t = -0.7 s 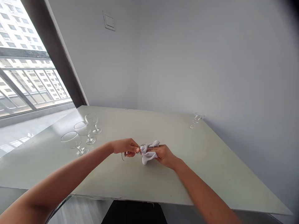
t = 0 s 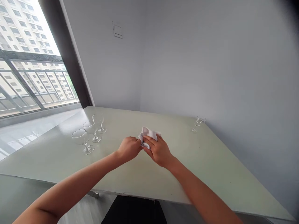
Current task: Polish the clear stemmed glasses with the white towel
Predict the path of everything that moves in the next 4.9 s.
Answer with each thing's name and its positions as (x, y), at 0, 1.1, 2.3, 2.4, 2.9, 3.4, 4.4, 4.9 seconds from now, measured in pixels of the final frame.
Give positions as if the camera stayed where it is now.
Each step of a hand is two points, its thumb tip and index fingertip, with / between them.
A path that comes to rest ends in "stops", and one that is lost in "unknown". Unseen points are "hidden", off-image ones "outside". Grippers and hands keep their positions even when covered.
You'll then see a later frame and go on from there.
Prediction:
white towel: (148, 136) (150, 147) (148, 149) (150, 152) (152, 149) stops
clear stemmed glass: (143, 141) (145, 142) (138, 125) (144, 129) (184, 123) stops
left hand: (142, 146)/(138, 148) (151, 137)/(146, 128) (140, 123)/(134, 118) (147, 128)/(139, 119) (151, 145)/(150, 138) (147, 146)/(148, 142) unknown
right hand: (145, 149)/(142, 140) (148, 147)/(146, 147) (146, 159)/(148, 147) (152, 142)/(153, 138) (178, 126)/(177, 125) unknown

